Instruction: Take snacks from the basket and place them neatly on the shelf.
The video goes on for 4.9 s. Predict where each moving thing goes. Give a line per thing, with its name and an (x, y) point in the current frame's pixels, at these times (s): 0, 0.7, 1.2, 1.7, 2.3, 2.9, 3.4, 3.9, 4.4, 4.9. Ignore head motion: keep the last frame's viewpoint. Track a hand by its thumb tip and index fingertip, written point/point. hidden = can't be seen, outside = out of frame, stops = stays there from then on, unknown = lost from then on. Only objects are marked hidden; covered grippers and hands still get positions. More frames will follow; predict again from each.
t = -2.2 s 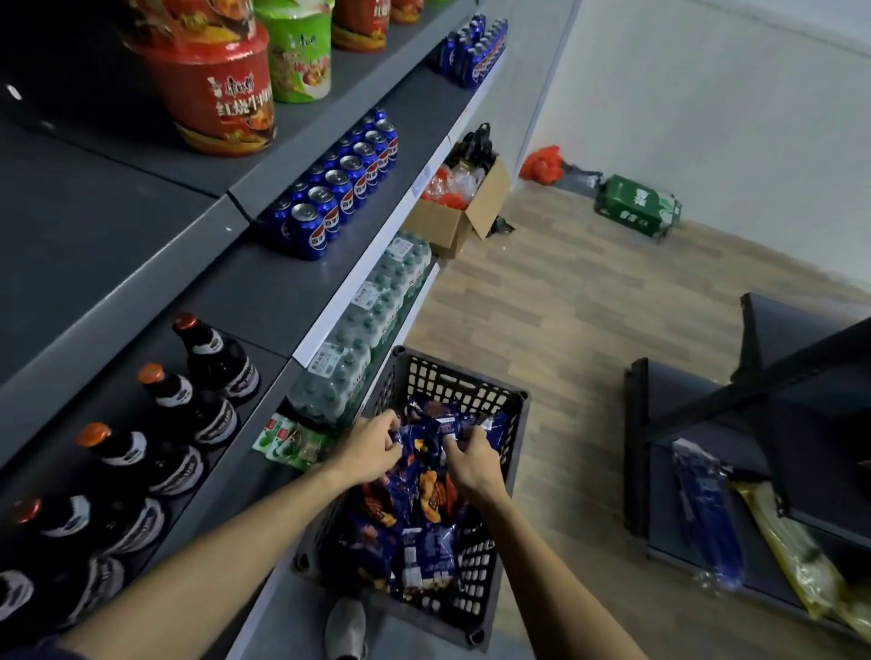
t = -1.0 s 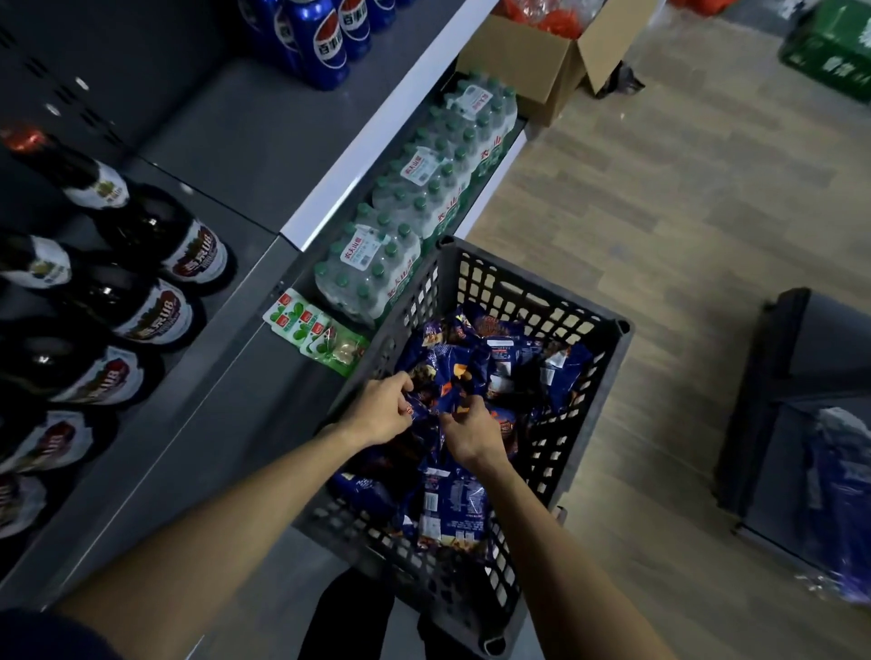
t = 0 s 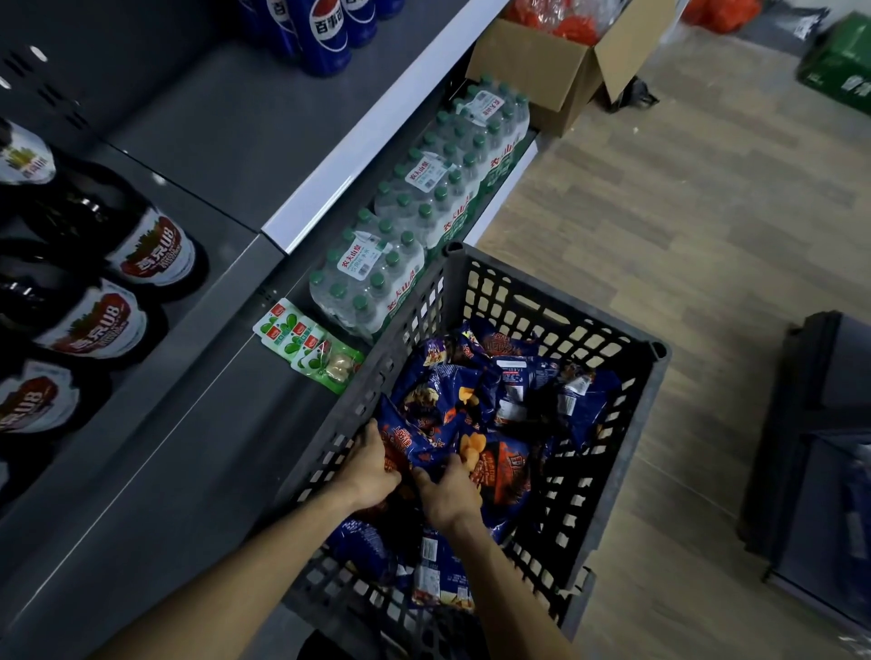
blue snack bag: (408, 438) (410, 462) (425, 452) (415, 463) (412, 471) (414, 464) (460, 391) (512, 111) hidden hidden
blue snack bag: (445, 396) (445, 396) (445, 396) (439, 383) (446, 381) (450, 380) (528, 313) outside hidden hidden
left hand: (396, 470)/(372, 414) (394, 464)/(383, 442) (410, 457)/(401, 435) (400, 462)/(394, 443) (394, 473)/(385, 443) (400, 467)/(395, 440) (437, 400)/(419, 360) (434, 130)/(396, 75) unknown
right hand: (418, 466)/(432, 462) (468, 439)/(460, 442) (491, 414)/(489, 422) (462, 413)/(433, 367) (429, 400)/(424, 365) (446, 395)/(450, 360) (521, 319)/(541, 295) outside unknown

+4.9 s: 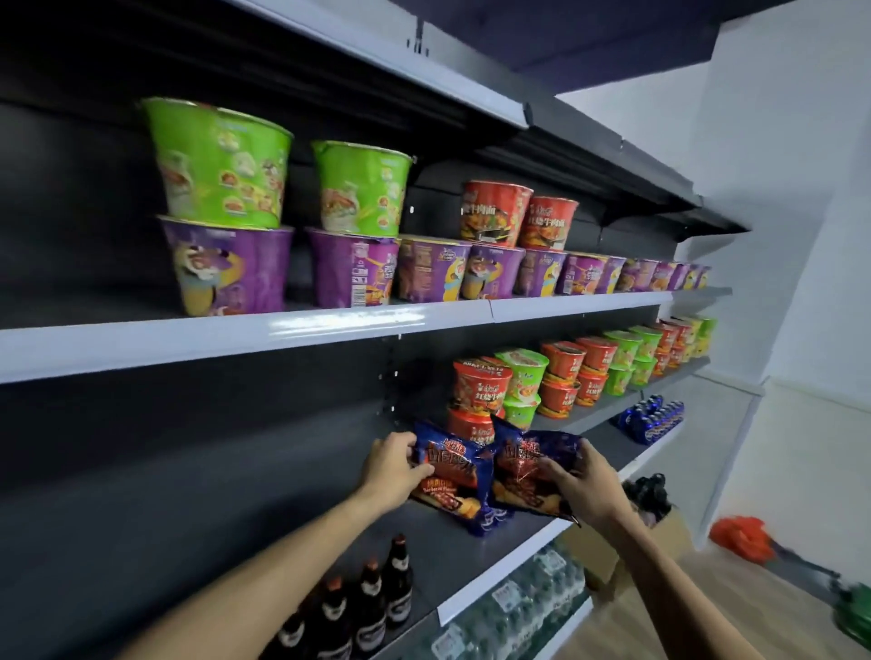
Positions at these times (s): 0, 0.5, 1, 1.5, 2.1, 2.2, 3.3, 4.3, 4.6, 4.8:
blue snack bag: (450, 474) (229, 494) outside outside hidden hidden outside outside outside outside
blue snack bag: (533, 471) (303, 484) (41, 526) outside hidden hidden outside outside outside outside
left hand: (430, 468)/(424, 459) (176, 500)/(175, 486) outside unknown
right hand: (540, 461)/(553, 455) (310, 472)/(337, 459) (73, 498)/(107, 480) outside unknown

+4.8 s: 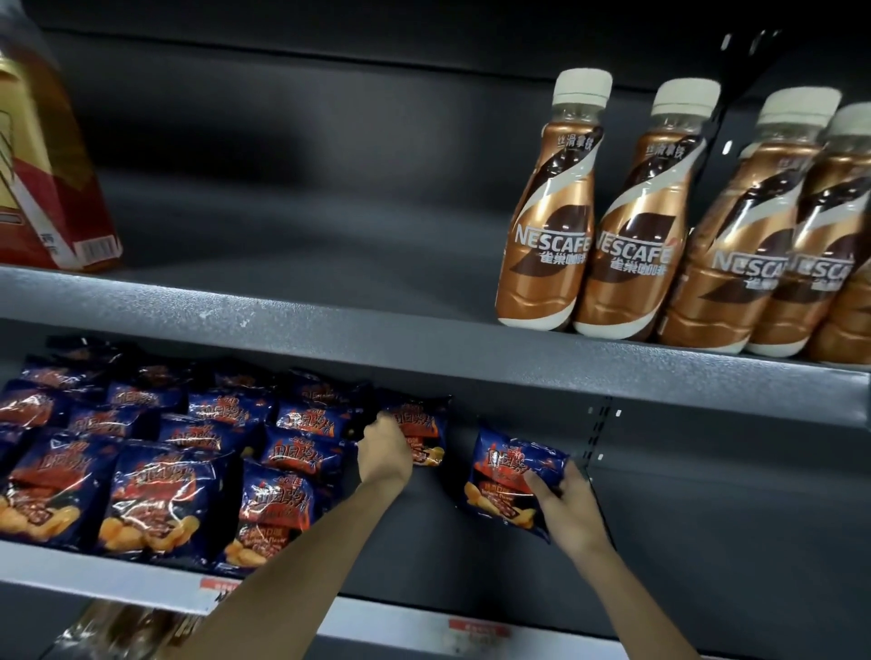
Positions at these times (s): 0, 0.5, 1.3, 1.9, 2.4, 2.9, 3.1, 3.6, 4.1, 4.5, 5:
blue snack bag: (416, 430) (415, 429) (409, 406) (409, 406) (409, 406) (409, 406) (409, 406) (409, 406) (409, 406) hidden hidden
blue snack bag: (513, 480) (492, 475) (437, 454) (423, 445) (414, 451) (417, 447) (418, 448) (398, 455) (398, 455) hidden hidden
left hand: (386, 439)/(391, 432) (406, 456)/(402, 463) (417, 455)/(397, 423) (406, 449)/(381, 418) (394, 457)/(363, 423) (395, 458)/(362, 416) (400, 457)/(383, 416) (457, 498)/(448, 459) (689, 649)/(678, 596) outside unknown
right hand: (524, 477)/(531, 466) (501, 475)/(513, 471) (452, 447)/(459, 448) (431, 445)/(452, 434) (416, 479)/(449, 427) (415, 472)/(433, 453) (420, 478)/(447, 447) (468, 518)/(506, 490) outside outside unknown

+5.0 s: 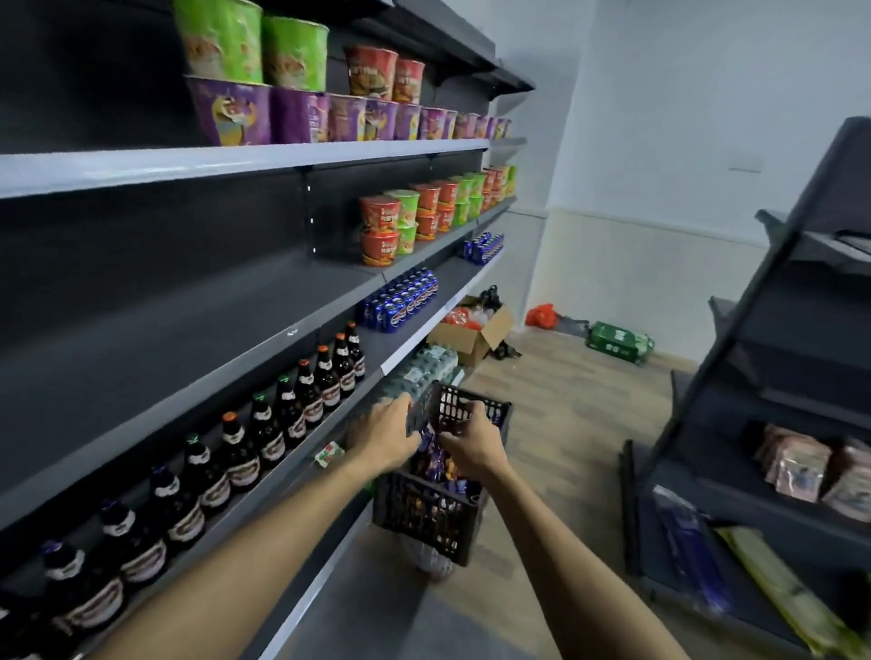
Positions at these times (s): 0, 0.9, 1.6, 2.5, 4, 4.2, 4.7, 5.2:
left hand: (417, 427)/(408, 412) (428, 406)/(428, 396) (422, 411)/(420, 405) (411, 472)/(416, 468) (406, 469)/(414, 472) (406, 468)/(414, 471) (407, 468)/(416, 472) (408, 460)/(414, 461)
right hand: (439, 431)/(459, 414) (464, 409)/(472, 404) (447, 425)/(454, 420) (411, 479)/(423, 471) (451, 500)/(444, 480) (449, 503)/(444, 479) (444, 497)/(446, 473) (452, 477)/(449, 463)

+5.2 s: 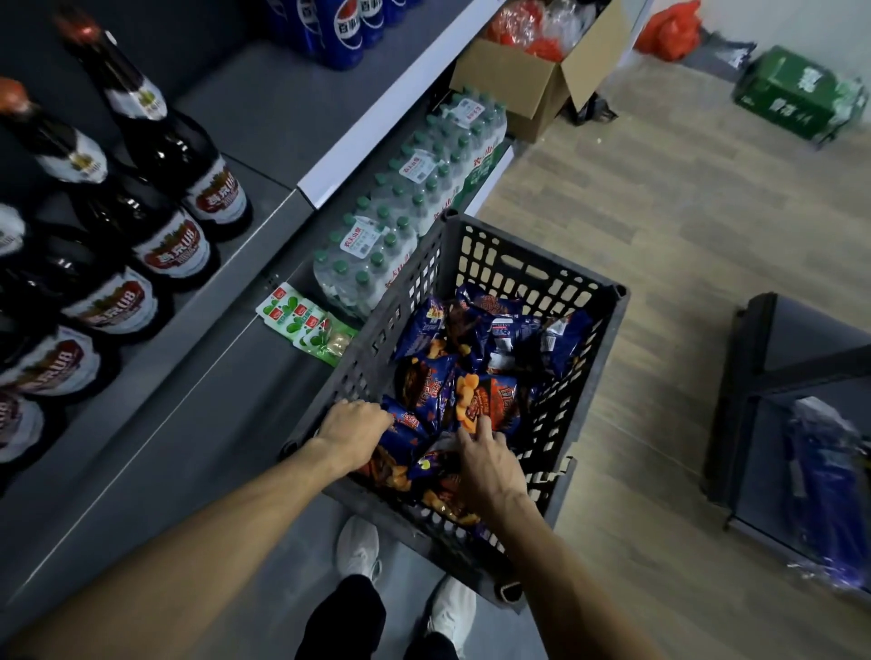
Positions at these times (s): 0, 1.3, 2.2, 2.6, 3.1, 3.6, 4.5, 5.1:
blue snack bag: (395, 442) outside hidden hidden hidden hidden hidden hidden
left hand: (366, 429)/(384, 423) outside unknown
right hand: (461, 472)/(459, 431) outside unknown

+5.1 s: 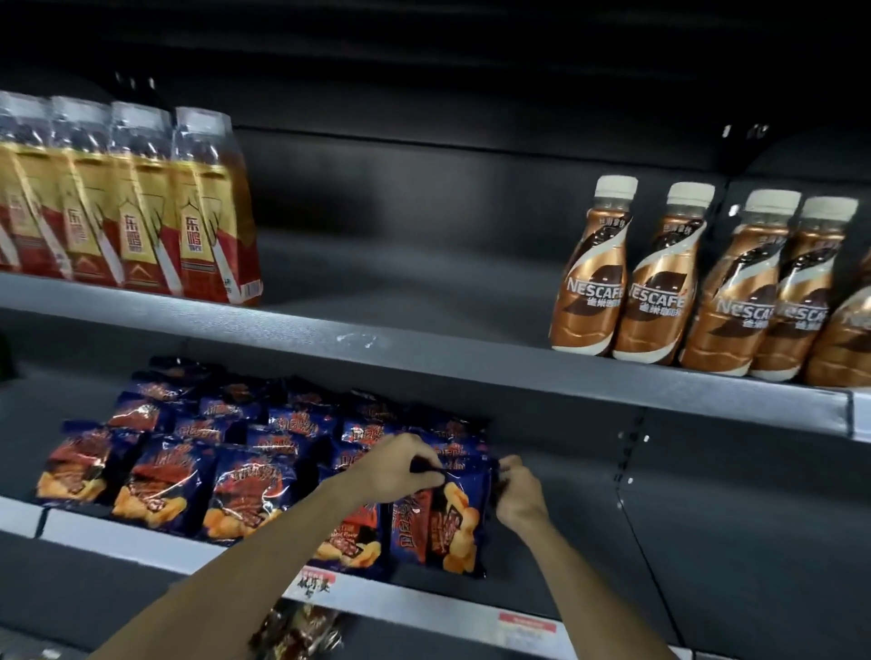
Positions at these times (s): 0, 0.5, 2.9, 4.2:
left hand: (444, 474)/(443, 470) (462, 468)/(461, 462) (426, 516)/(414, 493) unknown
right hand: (502, 477)/(494, 481) (481, 462)/(480, 454) (441, 557)/(464, 534) unknown

